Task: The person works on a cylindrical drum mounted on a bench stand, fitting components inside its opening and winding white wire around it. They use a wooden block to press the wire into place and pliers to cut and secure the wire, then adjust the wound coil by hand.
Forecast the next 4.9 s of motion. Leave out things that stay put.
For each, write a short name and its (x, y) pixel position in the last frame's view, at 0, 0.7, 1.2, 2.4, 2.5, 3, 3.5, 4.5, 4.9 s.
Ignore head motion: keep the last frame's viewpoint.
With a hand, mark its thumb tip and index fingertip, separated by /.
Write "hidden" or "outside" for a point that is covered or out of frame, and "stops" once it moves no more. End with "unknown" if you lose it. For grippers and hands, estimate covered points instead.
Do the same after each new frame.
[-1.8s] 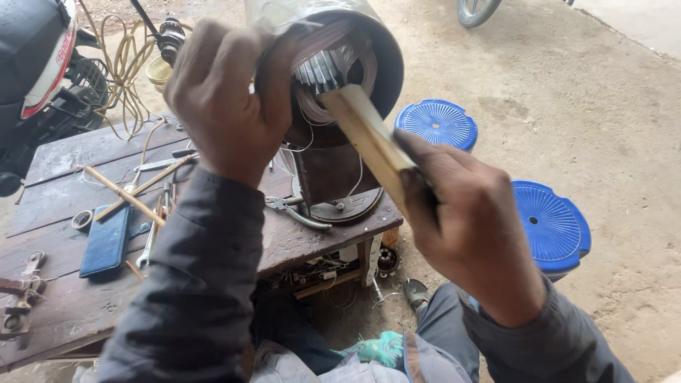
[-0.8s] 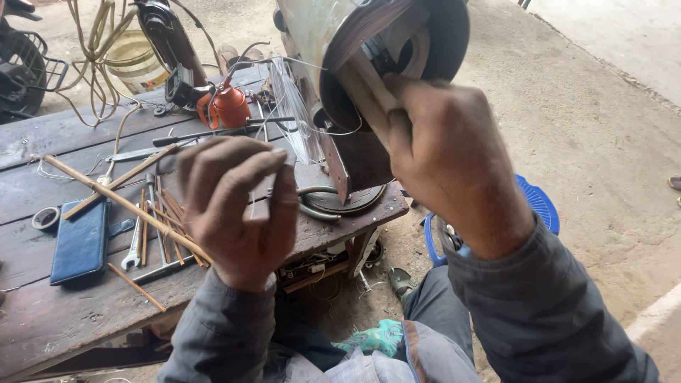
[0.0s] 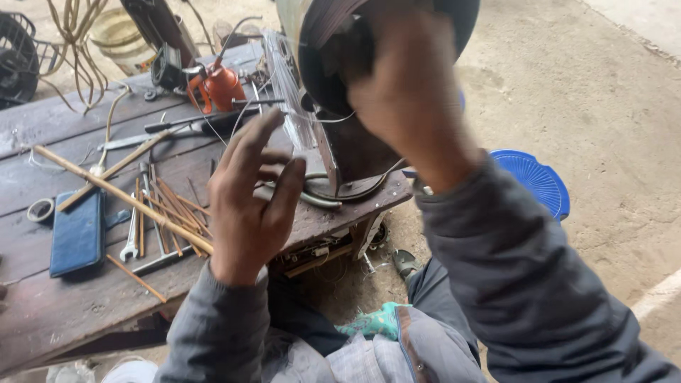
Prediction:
grey metal cylindrical drum: (362, 32) (387, 20) outside (362, 8) (362, 8) outside (371, 16) stops
coil of white wire: (287, 94) (287, 94) (312, 112) (499, 279) (538, 275) (589, 266) (494, 278) (424, 256) (447, 249)
rusty metal swivel stand: (356, 149) (380, 137) (369, 78) (356, 86) (356, 86) (356, 82) (360, 146) stops
left hand: (297, 165)/(276, 117) (230, 158)/(209, 143) (279, 103)/(257, 60) (443, 260)/(456, 267) (451, 260)/(445, 245) (482, 158)/(483, 117) (351, 278)/(353, 248) (371, 332)/(393, 316) (469, 371)/(477, 302)
right hand: (334, 37)/(342, 24) (423, 142)/(432, 131) (447, 133)/(439, 127) (534, 188)/(539, 160) (578, 161)/(568, 137) (641, 116)/(619, 109) (513, 141)/(504, 127) (457, 188)/(482, 145) (470, 308)/(469, 280)

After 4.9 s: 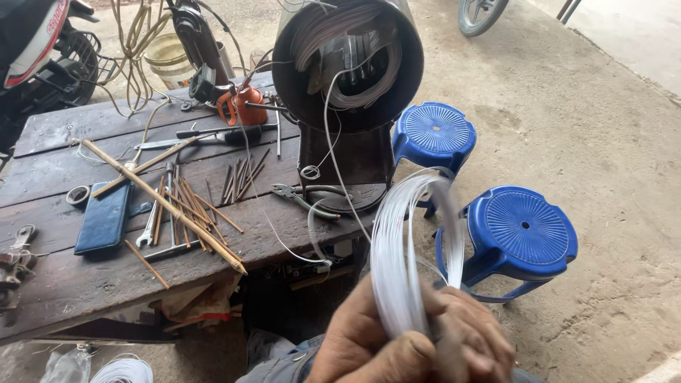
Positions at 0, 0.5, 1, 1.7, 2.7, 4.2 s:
coil of white wire: (417, 255) (523, 235) (458, 296) (429, 268) (401, 257) (380, 186)
left hand: (407, 347)/(433, 299) (369, 249)/(360, 240) (464, 367)/(445, 221) (413, 282)/(398, 239) (376, 218)/(403, 209) (315, 108)/(341, 143)
right hand: (443, 322)/(446, 295) (661, 280)/(613, 235) (517, 304)/(477, 260) (450, 254)/(432, 223) (492, 196)/(484, 161) (382, 249)/(384, 214)

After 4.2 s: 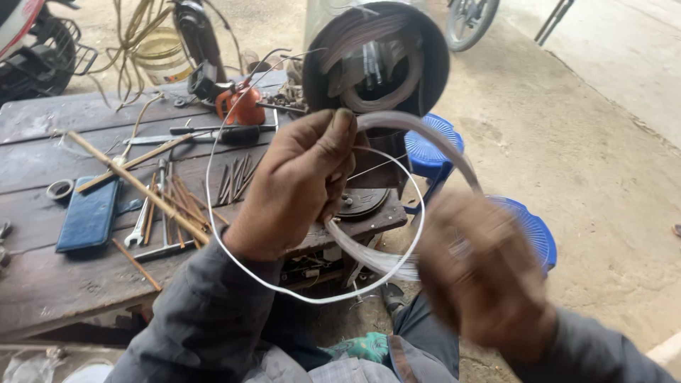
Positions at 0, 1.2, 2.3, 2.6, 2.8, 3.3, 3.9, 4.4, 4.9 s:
coil of white wire: (404, 194) (406, 217) (401, 219) (402, 235) (396, 223) (413, 235) (392, 253) (395, 242) (393, 246)
left hand: (344, 114)/(364, 149) (406, 171)/(427, 161) (388, 180)/(399, 170) (387, 188)/(390, 199) (347, 172)/(356, 194) (380, 204)/(380, 211) (373, 224)/(382, 201) (385, 243)/(387, 228) (389, 208)/(393, 199)
right hand: (404, 254)/(409, 221) (384, 333)/(366, 316) (421, 189)/(418, 170) (413, 198)/(407, 171) (492, 260)/(528, 234) (457, 239)/(457, 219) (424, 235)/(428, 213) (407, 238)/(402, 217) (387, 204)/(428, 187)

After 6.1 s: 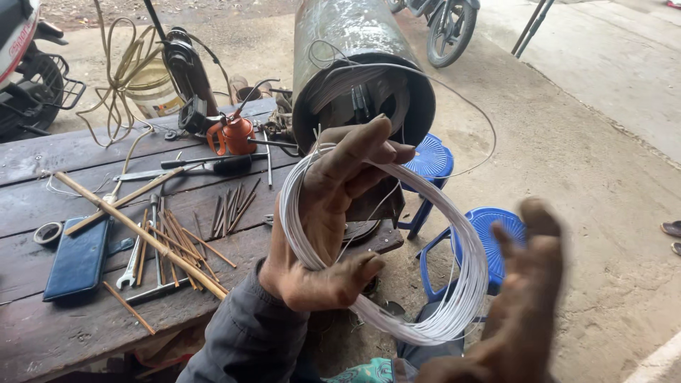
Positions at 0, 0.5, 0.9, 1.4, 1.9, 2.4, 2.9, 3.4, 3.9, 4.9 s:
coil of white wire: (383, 245) (376, 235) (389, 268) (411, 241) (423, 227) (422, 199) (439, 212) (402, 205) (400, 193) (375, 204)
left hand: (383, 269)/(385, 130) (389, 205)/(393, 159) (361, 183)/(398, 136) (346, 159)/(371, 136) (355, 209)/(328, 152) (325, 187)/(317, 148) (349, 180)/(342, 156) (360, 181)/(361, 151) (326, 139)/(283, 92) (302, 120)/(302, 108)
right hand: (396, 315)/(482, 214) (403, 304)/(440, 251) (405, 232)/(393, 217) (425, 194)/(406, 193) (438, 181)/(411, 173) (433, 151)/(413, 142) (436, 171)/(424, 150) (408, 140)/(392, 132) (406, 135)/(395, 113) (399, 134)/(408, 115)

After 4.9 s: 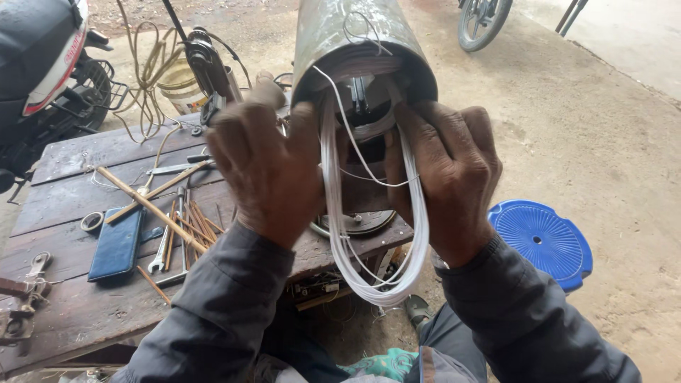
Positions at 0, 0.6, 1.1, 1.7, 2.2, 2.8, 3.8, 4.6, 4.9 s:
coil of white wire: (372, 197) (375, 200) (381, 204) (379, 195) (379, 190) (376, 199) (375, 175) (366, 158) (366, 154)
left hand: (301, 114)/(300, 102) (322, 123)/(324, 96) (320, 117)/(321, 82) (315, 120)/(310, 97) (323, 108)/(319, 82) (320, 117)/(312, 91) (325, 136)/(312, 131) (334, 137)/(333, 121) (319, 121)/(307, 109)
right hand: (393, 125)/(402, 105) (409, 119)/(443, 83) (406, 120)/(441, 52) (406, 125)/(437, 58) (408, 124)/(428, 52) (402, 120)/(427, 60) (408, 118)/(431, 57) (392, 136)/(401, 110) (390, 113)/(395, 79)

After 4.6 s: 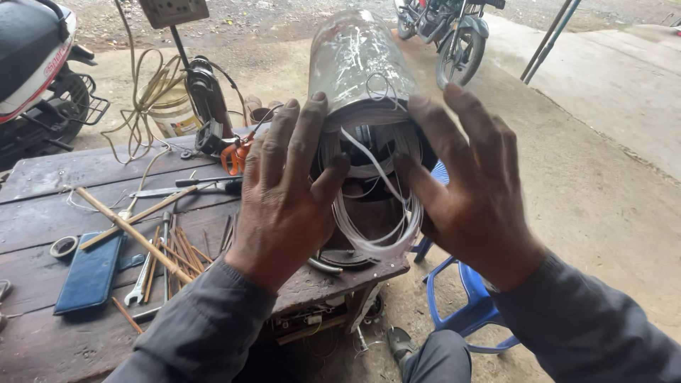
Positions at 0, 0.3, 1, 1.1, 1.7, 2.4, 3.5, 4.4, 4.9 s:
grey metal cylindrical drum: (364, 96) (364, 96) (364, 96) (364, 96) (364, 96) (364, 96) (364, 96) (360, 98) (354, 73)
coil of white wire: (377, 197) (378, 193) (385, 185) (389, 189) (398, 173) (383, 159) (374, 158) (374, 158) (382, 135)
rusty metal swivel stand: (372, 221) (372, 221) (372, 221) (372, 221) (372, 221) (372, 221) (372, 221) (384, 209) (389, 209)
left hand: (345, 175)/(346, 160) (331, 159)/(320, 147) (353, 218)/(366, 177) (350, 216)/(364, 185) (352, 180)/(345, 175) (352, 176)/(358, 176) (311, 199)/(299, 180) (386, 239)/(382, 217) (366, 142)/(359, 142)
right hand: (402, 177)/(411, 154) (402, 156)/(407, 125) (413, 195)/(389, 160) (429, 186)/(415, 177) (441, 162)/(412, 142) (411, 171)/(386, 138) (390, 220)/(436, 176) (410, 192)/(416, 151) (396, 149)/(386, 135)

